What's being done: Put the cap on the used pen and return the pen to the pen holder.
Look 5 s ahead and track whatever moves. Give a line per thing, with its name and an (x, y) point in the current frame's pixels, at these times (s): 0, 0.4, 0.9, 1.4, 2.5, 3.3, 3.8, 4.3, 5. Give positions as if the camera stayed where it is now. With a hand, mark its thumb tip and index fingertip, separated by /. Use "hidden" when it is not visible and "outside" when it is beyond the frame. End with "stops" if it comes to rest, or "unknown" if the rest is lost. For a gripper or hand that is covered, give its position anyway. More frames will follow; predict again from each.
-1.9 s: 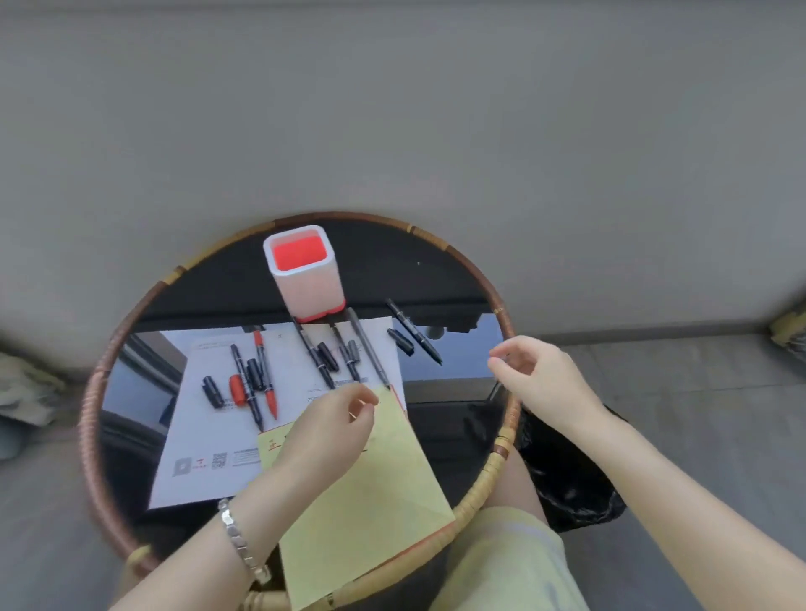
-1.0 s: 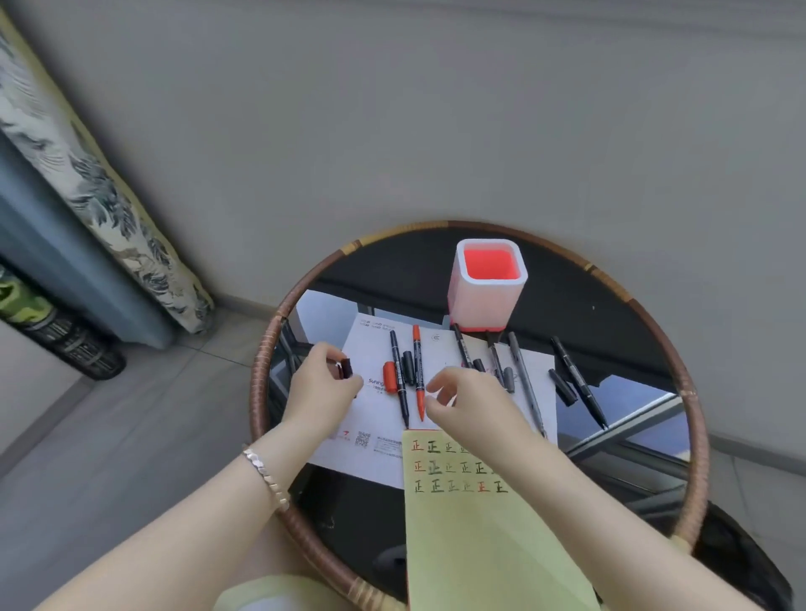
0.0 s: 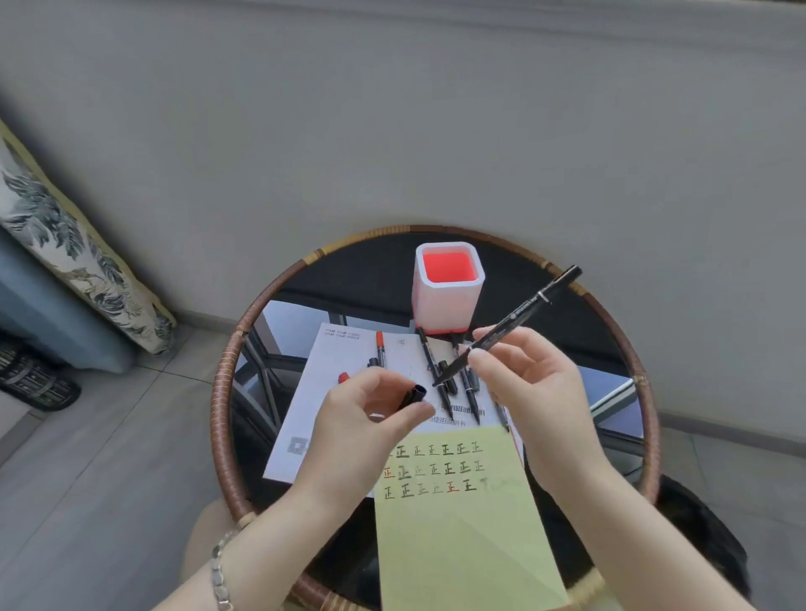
black marker pen: (508, 325) (519, 358) (506, 385) (531, 401) (441, 268) stops
black pen cap: (412, 398) (421, 411) (444, 410) (472, 408) hidden hidden hidden hidden hidden
red marker pen: (382, 355) (382, 355) (382, 355) (382, 355) (382, 355) (382, 355) (532, 365) (569, 374) (563, 389)
red pen cap: (344, 378) (344, 378) (344, 378) (344, 378) hidden (356, 393) (389, 357) (440, 372) (483, 404)
left hand: (434, 400)/(426, 390) (444, 413)/(441, 405) (473, 410)/(482, 396) (511, 410)/(519, 398) (441, 284)/(426, 248) (365, 380)/(369, 373) (402, 354)/(399, 328) (446, 364)/(438, 358) (512, 396)/(506, 414)
right hand: (465, 353)/(463, 338) (478, 372)/(479, 360) (494, 368)/(477, 382) (533, 376)/(489, 398) (479, 320)/(467, 302) (386, 374)/(394, 357) (494, 366)/(492, 359) (529, 366)/(523, 367) (534, 362)/(535, 394)

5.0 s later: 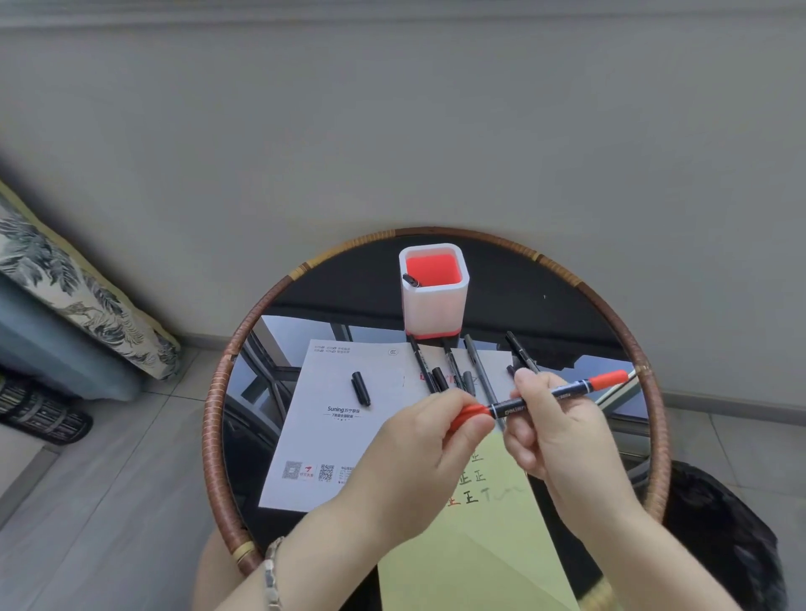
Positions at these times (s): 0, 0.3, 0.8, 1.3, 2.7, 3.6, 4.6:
red marker pen: (544, 397) (543, 391) (527, 381) (455, 260) (428, 279) stops
black marker pen: (426, 374) (426, 374) (426, 374) (426, 374) (558, 378) (540, 403) (525, 273)
black pen cap: (360, 388) (360, 388) (360, 388) (360, 388) (428, 412) (469, 423) (479, 278)
left hand: (493, 408)/(489, 426) (490, 405)/(481, 439) (478, 390)/(478, 419) (363, 373)/(339, 352) (451, 409)/(453, 398) (496, 419)/(493, 415) (422, 384)/(424, 359)
right hand: (516, 368)/(519, 403) (509, 364)/(525, 409) (495, 363)/(507, 394) (442, 267)/(443, 261) (552, 360)/(535, 368) (550, 361)/(528, 404) (524, 264)/(523, 275)

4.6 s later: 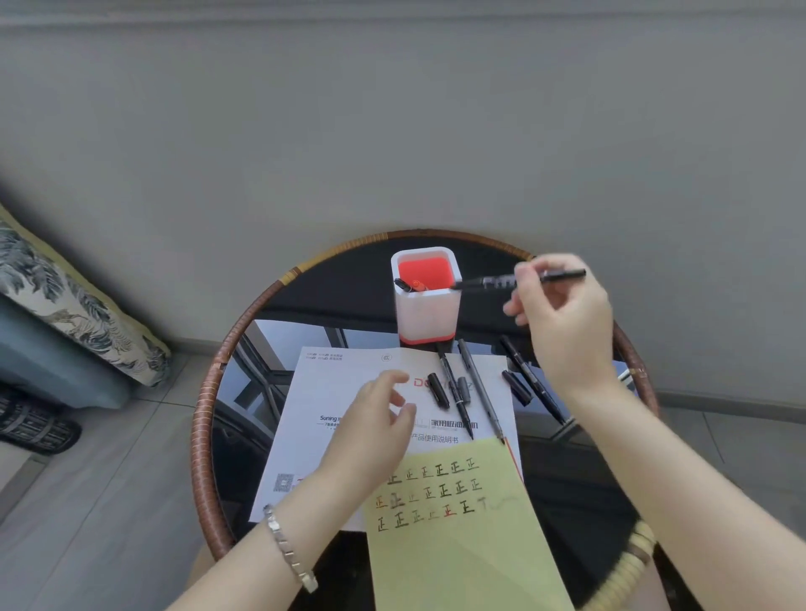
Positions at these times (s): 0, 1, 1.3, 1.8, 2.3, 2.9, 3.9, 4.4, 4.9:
black marker pen: (519, 280) (450, 283) (450, 283) (450, 283) (450, 283) (450, 283) hidden hidden hidden
black marker pen: (455, 392) (455, 392) (442, 391) (537, 369) (554, 383) (550, 396) (444, 278) stops
black pen cap: (438, 391) (407, 386) (359, 389) (402, 398) (434, 401) (465, 414) hidden hidden hidden
gray pen: (481, 391) (481, 391) (481, 391) (481, 391) (481, 391) (481, 391) (481, 391) (476, 384) (543, 385)
left hand: (416, 392)/(418, 366) (422, 378)/(427, 368) (373, 384)/(383, 370) (417, 390)/(420, 386) (455, 403)/(451, 391) (497, 402)/(488, 436) (403, 389)/(424, 388) (414, 408)/(429, 405) (478, 385)/(457, 388)
right hand: (518, 269)/(517, 281) (455, 373)/(455, 366) (443, 369)/(449, 367) (527, 355)/(544, 376) (540, 365)/(534, 386) (522, 357)/(513, 410) (445, 256)/(446, 254) (478, 393)/(485, 390) (525, 394)/(528, 391)

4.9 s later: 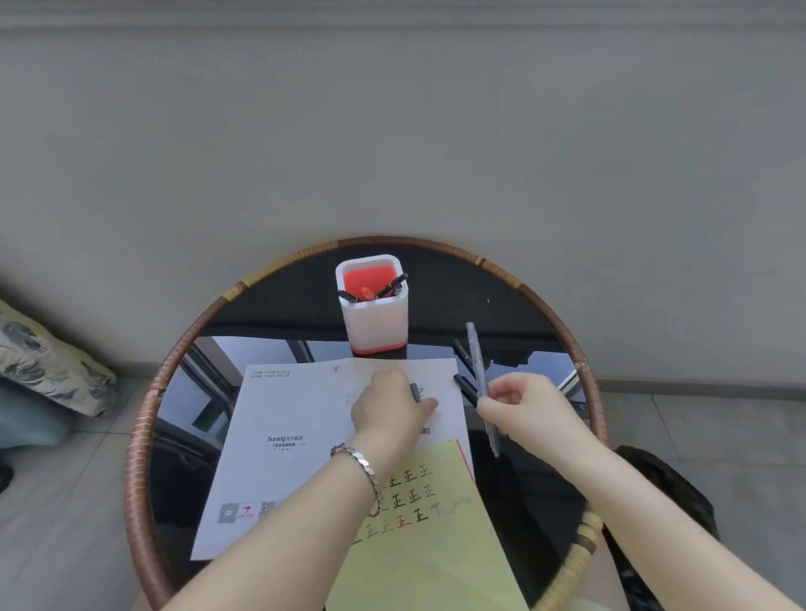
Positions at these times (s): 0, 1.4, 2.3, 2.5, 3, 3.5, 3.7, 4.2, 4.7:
gray pen: (484, 389) (513, 384) (490, 408) (463, 398) (423, 261) (391, 282) stops
gray pen cap: (416, 393) (401, 433) (401, 437) (393, 426) (376, 273) hidden hidden hidden hidden
black marker pen: (465, 359) (465, 359) (465, 359) (465, 359) (465, 359) (465, 359) (482, 369) (552, 371) (533, 383)
black pen cap: (466, 389) (466, 389) (466, 389) (466, 389) (466, 389) (466, 389) (466, 389) (474, 395) (398, 390)
left hand: (429, 391)/(408, 396) (425, 430)/(433, 423) (428, 439)/(426, 429) (419, 427)/(419, 420) (356, 400)/(370, 395) (382, 413)/(398, 410) (396, 413)/(409, 409) (468, 386)/(478, 373) (392, 388)/(407, 384)
right hand: (472, 398)/(474, 395) (481, 378)/(466, 391) (453, 409)/(447, 424) (459, 387)/(458, 396) (423, 252)/(417, 255) (482, 342)/(485, 322) (484, 380)/(494, 361) (523, 384)/(524, 393) (498, 388)/(497, 388)

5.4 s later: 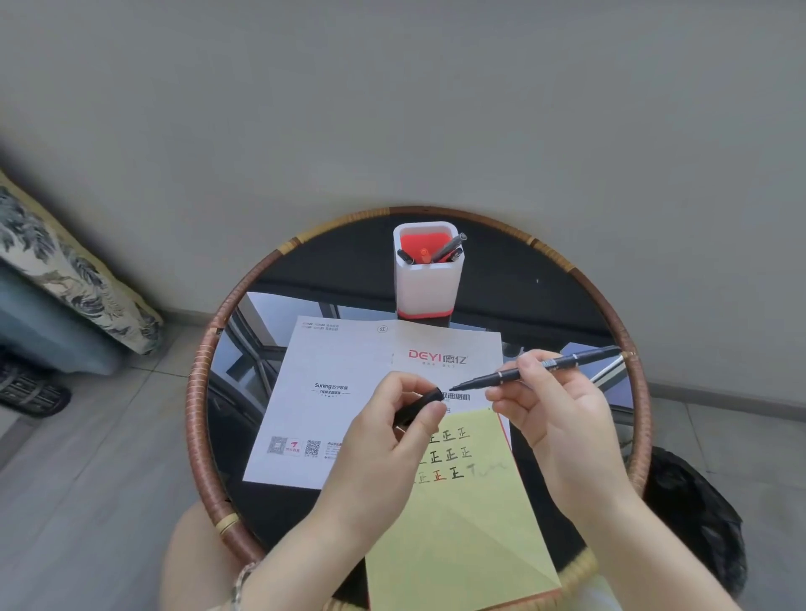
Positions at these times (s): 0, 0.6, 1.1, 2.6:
black marker pen: (535, 369) (558, 381) (541, 368) (434, 250)
black pen cap: (419, 406) (481, 399) hidden hidden
left hand: (443, 398)/(444, 399) (506, 399)/(497, 407) (487, 395)/(471, 406) (426, 262)/(381, 217)
right hand: (519, 353)/(513, 360) (549, 335)/(512, 385) (518, 338)/(504, 387) (496, 253)/(484, 255)

